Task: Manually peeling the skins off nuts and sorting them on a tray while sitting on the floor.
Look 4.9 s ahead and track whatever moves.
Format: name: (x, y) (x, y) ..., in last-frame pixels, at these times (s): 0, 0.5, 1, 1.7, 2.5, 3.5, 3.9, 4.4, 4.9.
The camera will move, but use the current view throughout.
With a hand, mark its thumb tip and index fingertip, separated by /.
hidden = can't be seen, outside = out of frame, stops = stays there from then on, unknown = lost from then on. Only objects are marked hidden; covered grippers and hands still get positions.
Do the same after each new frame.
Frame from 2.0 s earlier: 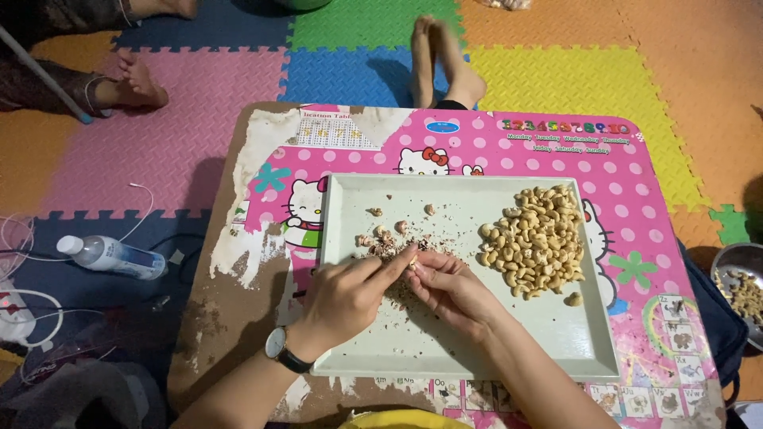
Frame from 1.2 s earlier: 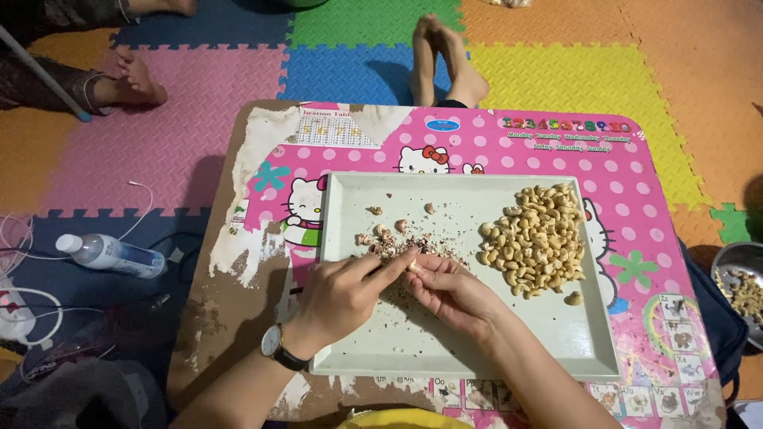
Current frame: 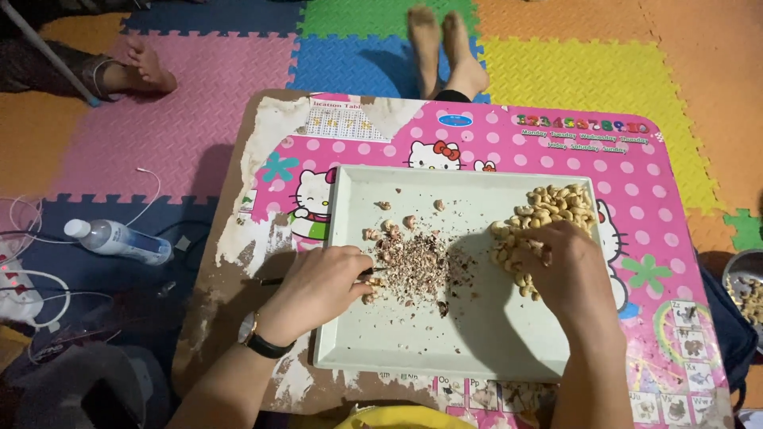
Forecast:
cashew nut: (373, 281) (399, 265) (420, 261) (424, 270) stops
left hand: (364, 287)/(366, 278) (393, 272)/(392, 265) (386, 256)/(412, 233) (399, 284)/(425, 248) (396, 276)/(424, 246) (390, 276)/(423, 245) (395, 281)/(427, 245) (382, 272)/(423, 245) (399, 282)/(427, 246)
right hand: (520, 255)/(519, 235) (403, 284)/(400, 257) (432, 266)/(416, 254) (433, 269)/(424, 263) stops

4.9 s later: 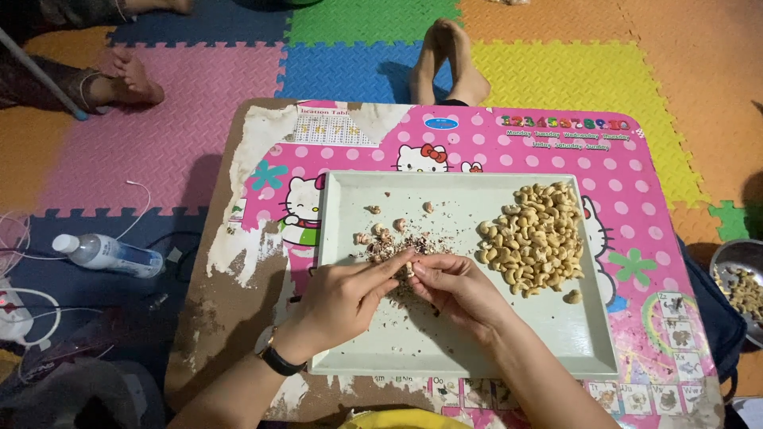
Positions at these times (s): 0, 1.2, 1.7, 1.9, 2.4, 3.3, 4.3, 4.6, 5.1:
left hand: (388, 283)/(414, 246) (391, 285)/(415, 249) (371, 269)/(410, 244) (382, 273)/(412, 246) (379, 272)/(411, 245) (385, 279)/(414, 248) (390, 277)/(414, 240) (389, 279)/(412, 240) (391, 267)/(409, 242)

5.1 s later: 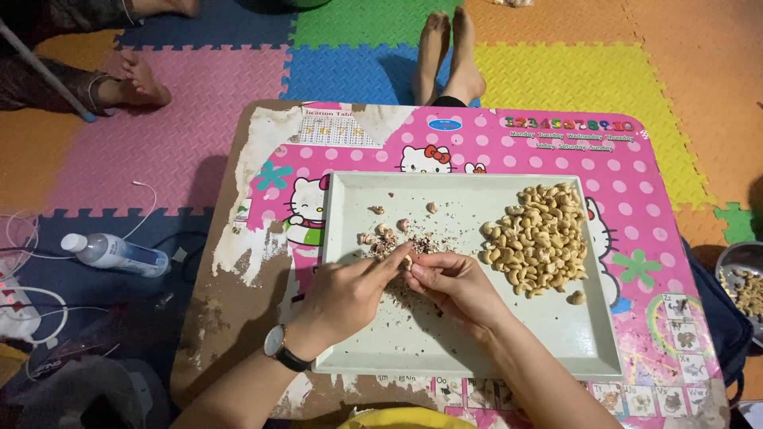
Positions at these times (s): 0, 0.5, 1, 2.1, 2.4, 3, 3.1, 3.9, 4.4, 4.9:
right hand: (419, 268)/(416, 261) (415, 272)/(415, 259) (412, 272)/(413, 261) (421, 270)/(417, 259) (423, 267)/(417, 257) (421, 269)/(417, 254) (422, 268)/(418, 254) (418, 267)/(419, 257) (425, 260)/(415, 251) (433, 254)/(423, 258)

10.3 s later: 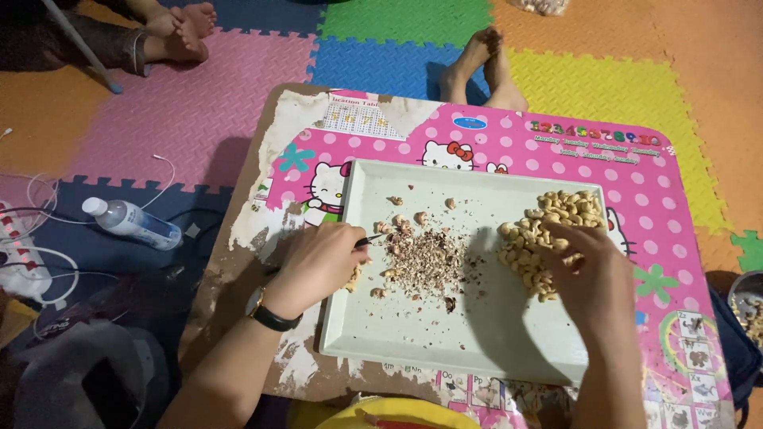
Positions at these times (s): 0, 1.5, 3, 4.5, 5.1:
cashew nut: hidden (445, 255) hidden hidden (463, 238)
left hand: (363, 255)/(356, 261) (420, 262)/(448, 233) (421, 263)/(455, 239) (440, 270)/(470, 247) (442, 273)/(468, 246)
right hand: (550, 254)/(547, 223) (459, 262)/(451, 247) (462, 258)/(451, 248) (465, 258)/(461, 253) (474, 249)/(460, 234)

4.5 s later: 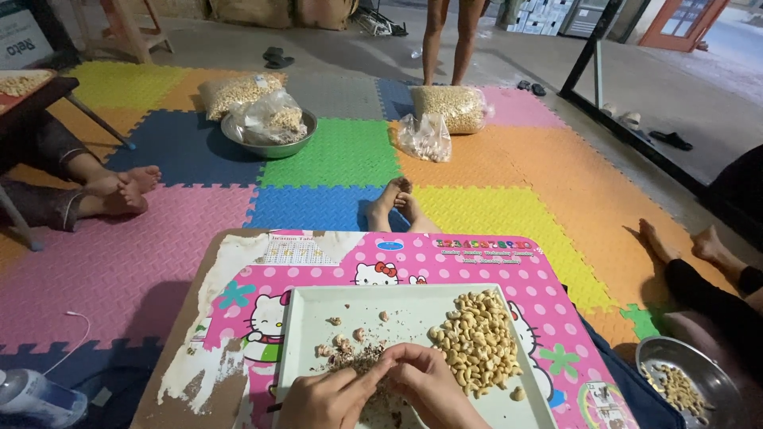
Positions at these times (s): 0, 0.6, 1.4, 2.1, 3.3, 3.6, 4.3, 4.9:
cashew nut: hidden (383, 350) (383, 357) (378, 363) (375, 365) (375, 366) (373, 365) (374, 359)
left hand: (364, 387)/(386, 358) (367, 389)/(384, 357) (356, 386)/(379, 349) (346, 377)/(366, 341) (339, 376)/(369, 340) (352, 370)/(372, 344) (344, 363)/(371, 338) (348, 378)/(369, 342)
right hand: (388, 369)/(383, 365) (393, 359)/(381, 346) (387, 361)/(378, 351) (387, 372)/(376, 352) (386, 372)/(378, 358) (385, 368)/(377, 359) stops

